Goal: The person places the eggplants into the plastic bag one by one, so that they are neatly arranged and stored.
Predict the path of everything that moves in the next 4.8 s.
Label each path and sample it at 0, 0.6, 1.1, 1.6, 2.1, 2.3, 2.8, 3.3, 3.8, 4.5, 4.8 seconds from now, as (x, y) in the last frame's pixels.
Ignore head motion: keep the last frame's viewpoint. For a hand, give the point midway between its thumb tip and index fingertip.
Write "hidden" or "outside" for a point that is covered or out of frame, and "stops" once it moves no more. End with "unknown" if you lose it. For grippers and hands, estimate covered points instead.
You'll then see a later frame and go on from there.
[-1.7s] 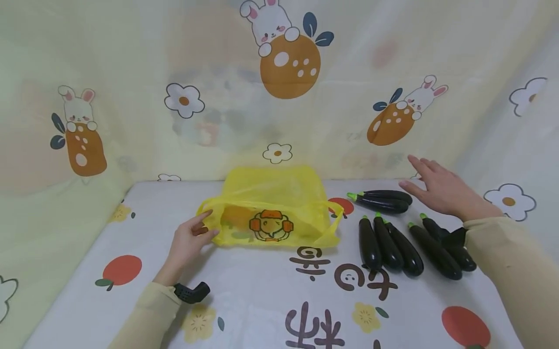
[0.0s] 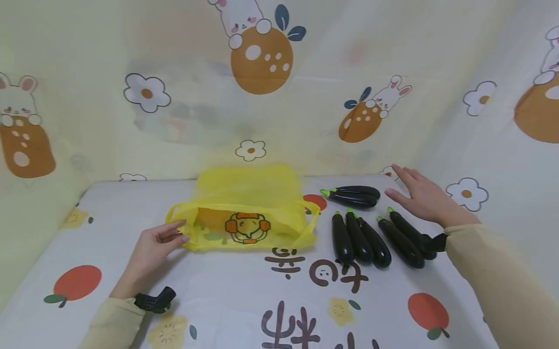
dark purple eggplant: (411, 233) (410, 233) (419, 225) (340, 218) (270, 238) (257, 231) (233, 217) (222, 212) (216, 213) (225, 221) (225, 221)
right hand: (396, 179) (417, 228) (424, 220) (351, 215) (285, 233) (274, 230) (251, 221) (239, 215) (231, 218) (247, 224) (288, 228)

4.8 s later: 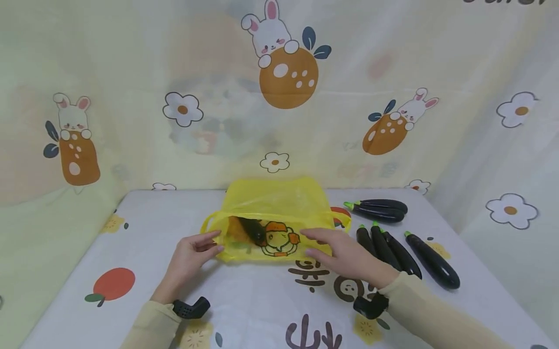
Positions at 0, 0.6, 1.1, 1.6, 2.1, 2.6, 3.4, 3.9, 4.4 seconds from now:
dark purple eggplant: (432, 260) (432, 260) (432, 260) (433, 259) (422, 236) (352, 237) (277, 232) (262, 232) (258, 230)
right hand: (311, 239) (412, 228) (437, 250) (440, 257) (431, 239) (364, 239) (286, 232) (266, 229) (261, 225)

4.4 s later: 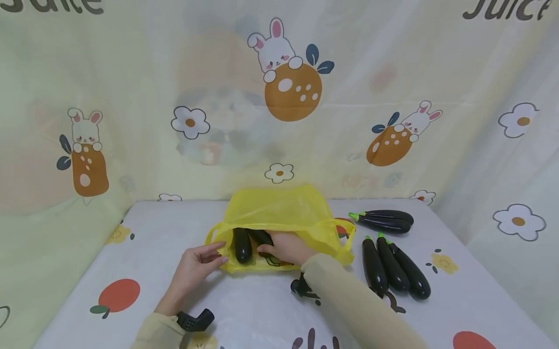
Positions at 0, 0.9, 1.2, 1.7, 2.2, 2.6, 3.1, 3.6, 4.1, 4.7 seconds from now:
dark purple eggplant: (412, 272) (412, 272) (412, 272) (412, 272) (412, 271) (411, 270) (420, 262) (422, 253) (380, 247) (318, 262)
right hand: (265, 234) (294, 249) (338, 252) (417, 250) (416, 263) (417, 264) (428, 259) (431, 251) (391, 247) (328, 259)

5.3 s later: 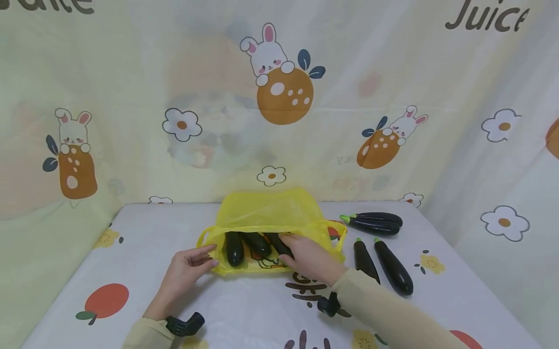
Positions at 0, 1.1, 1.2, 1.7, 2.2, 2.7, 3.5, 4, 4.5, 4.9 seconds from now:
dark purple eggplant: (280, 245) (267, 244) stops
dark purple eggplant: (394, 268) (394, 268) (394, 268) (394, 268) (394, 268) (394, 268) (397, 269) (397, 268) (402, 261) (385, 259)
right hand: (288, 244) (269, 237) (270, 238) (281, 240) (326, 245) (390, 249) (399, 265) (402, 265) (410, 259) (396, 256)

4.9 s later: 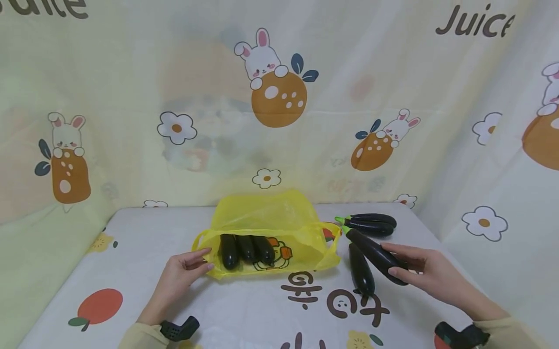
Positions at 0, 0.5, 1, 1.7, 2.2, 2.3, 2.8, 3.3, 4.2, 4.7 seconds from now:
dark purple eggplant: (377, 256) (329, 266) (295, 253) (275, 243) (273, 244) (273, 244) (275, 244) stops
right hand: (389, 255) (341, 262) (305, 252) (283, 239) (282, 241) (281, 241) (283, 236) (298, 233) (368, 242) (361, 264)

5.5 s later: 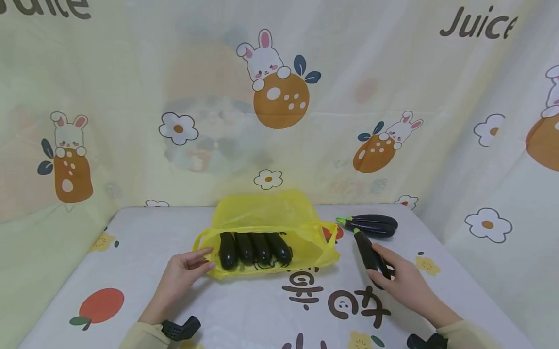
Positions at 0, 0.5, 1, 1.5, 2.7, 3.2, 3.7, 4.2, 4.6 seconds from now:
dark purple eggplant: (371, 258) (361, 252) (308, 261) (291, 249) (292, 245) (295, 246) stops
right hand: (374, 254) (367, 250) (317, 260) (295, 245) (297, 241) (296, 245) (339, 242) (392, 227) (398, 222)

